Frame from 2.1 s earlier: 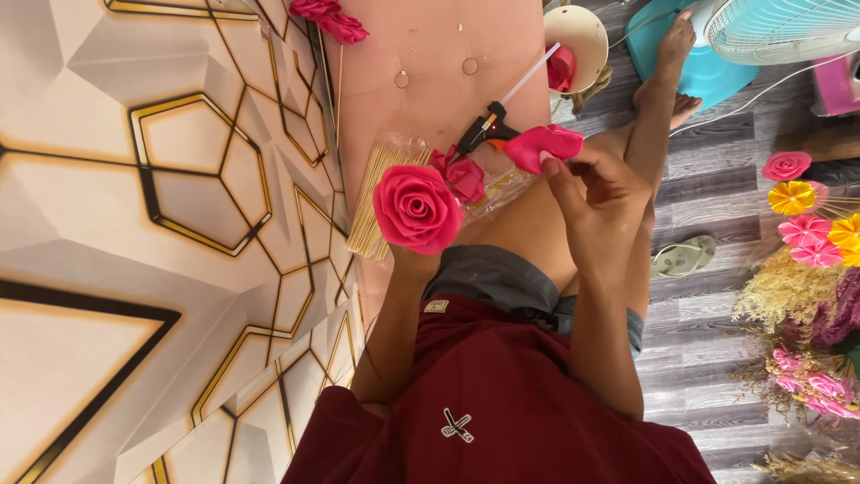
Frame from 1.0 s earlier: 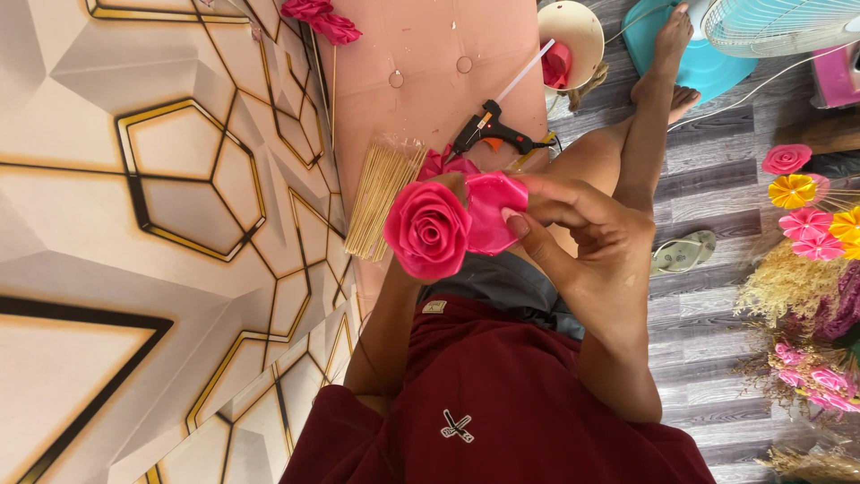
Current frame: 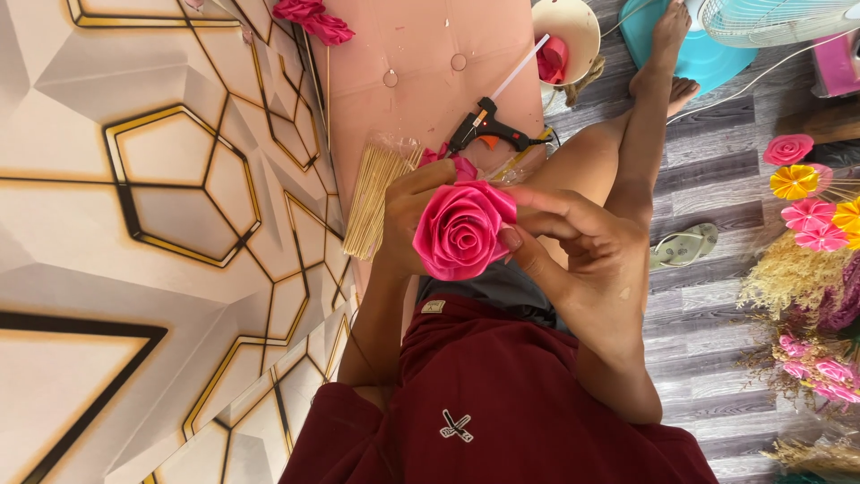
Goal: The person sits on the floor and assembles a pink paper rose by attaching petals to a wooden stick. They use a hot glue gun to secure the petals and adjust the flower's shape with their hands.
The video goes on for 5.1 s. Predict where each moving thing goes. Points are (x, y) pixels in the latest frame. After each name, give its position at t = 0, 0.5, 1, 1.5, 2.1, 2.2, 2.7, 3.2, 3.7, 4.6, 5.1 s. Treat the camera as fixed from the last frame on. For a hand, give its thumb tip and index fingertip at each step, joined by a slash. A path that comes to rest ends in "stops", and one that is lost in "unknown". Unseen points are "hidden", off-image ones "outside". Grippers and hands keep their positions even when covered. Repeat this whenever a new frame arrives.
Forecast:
pink rose on a wooden stick: (460, 233) (462, 231) (460, 230) (461, 216) (450, 206) (447, 205) (439, 209) (466, 234) (465, 248) (485, 251) (486, 248)
single pink petal: (497, 211) (497, 206) (495, 187) (500, 173) (496, 167) (493, 168) (480, 175) (501, 195) (511, 220) (531, 226) (533, 224)
left hand: (507, 230)/(477, 215) (508, 237)/(480, 206) (485, 209)/(463, 206) (502, 229)/(477, 196) (507, 231)/(479, 209) (511, 233)/(482, 213) (516, 226)/(485, 214) (501, 225)/(471, 222) (490, 236)/(469, 225) (497, 239)/(484, 221) (501, 223)/(485, 220)
right hand: (504, 242)/(511, 191) (505, 244)/(512, 192) (500, 250)/(514, 191) (508, 245)/(520, 182) (518, 227)/(517, 170) (514, 230)/(522, 170) (495, 249)/(504, 193) (541, 211)/(507, 180) (533, 229)/(514, 193) (544, 236)/(539, 200) (549, 235)/(540, 199)

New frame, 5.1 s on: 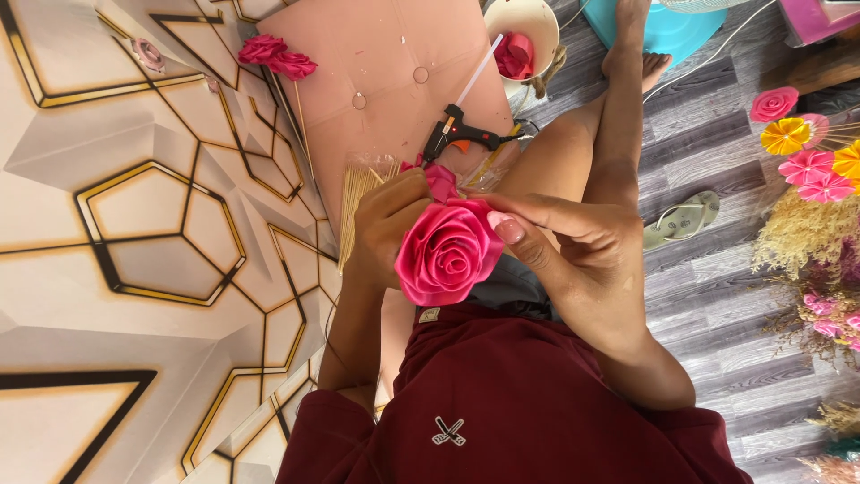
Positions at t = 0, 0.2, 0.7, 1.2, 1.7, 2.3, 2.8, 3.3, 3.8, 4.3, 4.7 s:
pink rose on a wooden stick: (446, 253) (445, 254) (446, 257) (450, 247) (446, 238) (457, 260) (462, 264) (479, 265) (511, 221) (510, 199) (508, 206)
left hand: (462, 226)/(445, 226) (462, 227)/(445, 227) (462, 224)/(441, 228) (475, 234)/(459, 212) (470, 239)/(459, 218) (458, 285)/(481, 233) (443, 295)/(498, 242) (455, 293)/(507, 204) (488, 262)/(477, 217) (482, 226)/(492, 202) (482, 223)/(488, 189)
right hand: (499, 232)/(485, 198) (495, 233)/(479, 204) (489, 237)/(475, 220) (488, 230)/(478, 204) (506, 219)/(485, 198) (523, 274)/(525, 264) (514, 275)/(520, 271) (519, 281)/(519, 249) (537, 253)/(554, 252) (530, 235)/(545, 232) (524, 242)/(537, 241)

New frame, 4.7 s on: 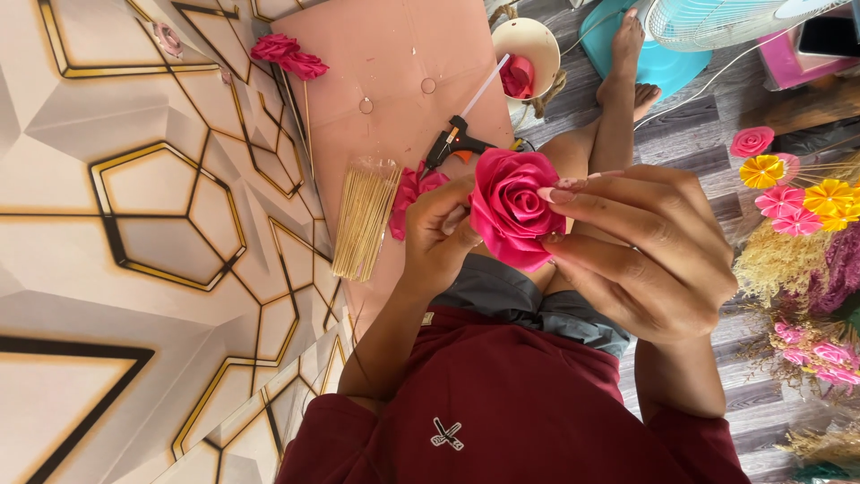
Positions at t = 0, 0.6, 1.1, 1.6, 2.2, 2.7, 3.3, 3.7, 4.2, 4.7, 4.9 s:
pink rose on a wooden stick: (519, 207) (533, 233) (548, 240) (550, 255) (546, 291) (538, 254) (493, 165) (467, 143) (468, 140) (472, 160) (472, 183)
left hand: (491, 223)/(498, 192) (504, 234)/(504, 229) (515, 243)/(515, 230) (519, 260)/(520, 243) (514, 272)/(502, 265) (490, 251)/(454, 193) (485, 202)/(470, 146) (461, 182)/(447, 122) (460, 178)/(451, 121) (468, 201)/(452, 165) (464, 212)/(461, 190)
right hand: (534, 241)/(547, 239) (537, 241)/(605, 230) (536, 241)/(624, 229) (511, 254)/(656, 176) (538, 271)/(621, 224) (535, 247)/(622, 180) (495, 201)/(526, 91) (474, 181)/(470, 86) (477, 178)/(479, 86) (476, 189)/(525, 112) (482, 204)/(529, 136)

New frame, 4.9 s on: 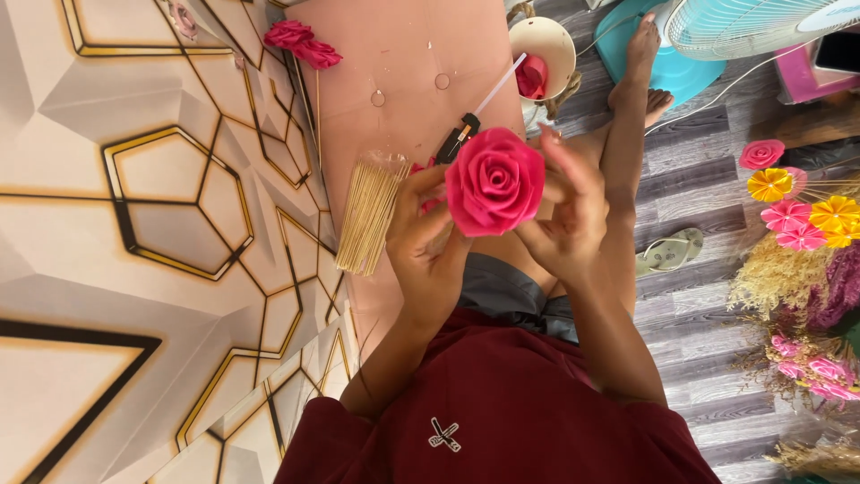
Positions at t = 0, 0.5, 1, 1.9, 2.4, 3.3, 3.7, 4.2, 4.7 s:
pink rose on a wooden stick: (494, 181) (516, 223) (518, 254) (524, 238) (522, 240) (538, 237) (553, 204) (531, 206) (524, 200)
left hand: (485, 211)/(484, 188) (510, 237)/(503, 213) (528, 261)/(510, 249) (522, 249)/(509, 247) (525, 249)/(508, 244) (540, 253)/(527, 238) (499, 234)/(487, 198) (507, 231)/(498, 183) (509, 233)/(491, 187)
right hand: (501, 203)/(556, 138) (511, 229)/(585, 177) (512, 242)/(587, 186) (525, 236)/(622, 188) (524, 232)/(620, 193) (524, 221)/(619, 178) (519, 226)/(602, 120) (523, 256)/(543, 123) (514, 243)/(549, 131)

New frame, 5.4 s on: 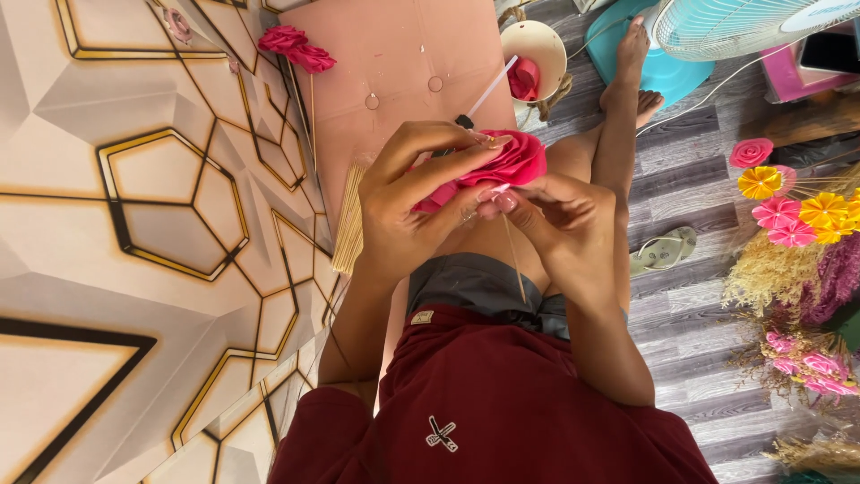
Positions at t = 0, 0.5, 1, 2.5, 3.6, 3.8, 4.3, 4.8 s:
pink rose on a wooden stick: (500, 161) (484, 151) (493, 158) (535, 118) (519, 98) (523, 89) (527, 233) (502, 232)
left hand: (497, 188)/(493, 149) (485, 175)/(473, 136) (493, 187)/(485, 146) (444, 202)/(438, 186) (439, 249)/(429, 271) (427, 283)/(416, 275) (457, 266)/(450, 276) (521, 267)/(482, 206)
right hand: (498, 208)/(498, 188) (497, 194)/(486, 171) (497, 197)/(486, 176) (527, 150)/(513, 154) (503, 129)/(502, 135) (518, 120)/(523, 122) (528, 221)/(527, 214) (496, 234)/(508, 228)

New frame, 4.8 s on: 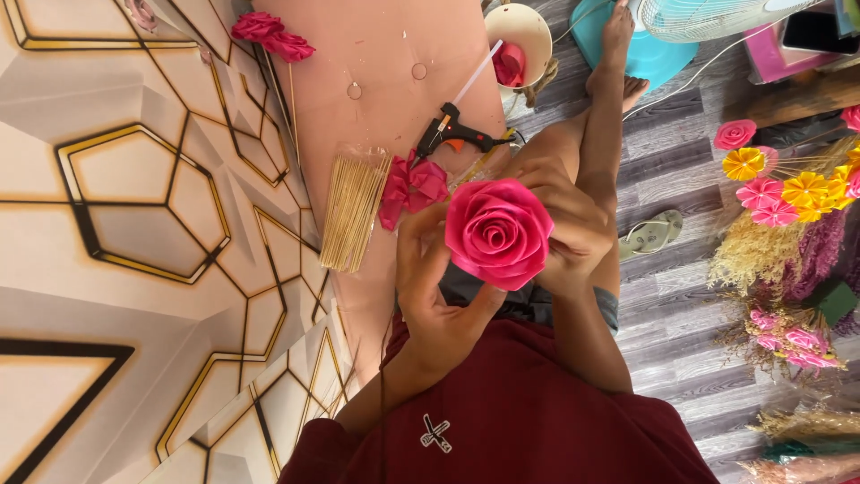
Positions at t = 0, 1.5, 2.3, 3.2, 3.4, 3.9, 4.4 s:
pink rose on a wooden stick: (497, 234) (463, 220) (461, 186) (458, 185) (452, 183) (302, 178) (267, 187)
left hand: (518, 270)/(477, 209) (476, 248)/(466, 208) (434, 199)/(430, 186) (430, 202)/(430, 191) (430, 205)/(426, 195) (319, 205)/(347, 203) (284, 210)/(299, 197)
right hand: (492, 236)/(504, 229) (475, 269)/(481, 253) (447, 229)/(471, 209) (444, 239)/(465, 214) (454, 241)/(479, 210) (471, 178)/(476, 170) (432, 205)/(428, 180)

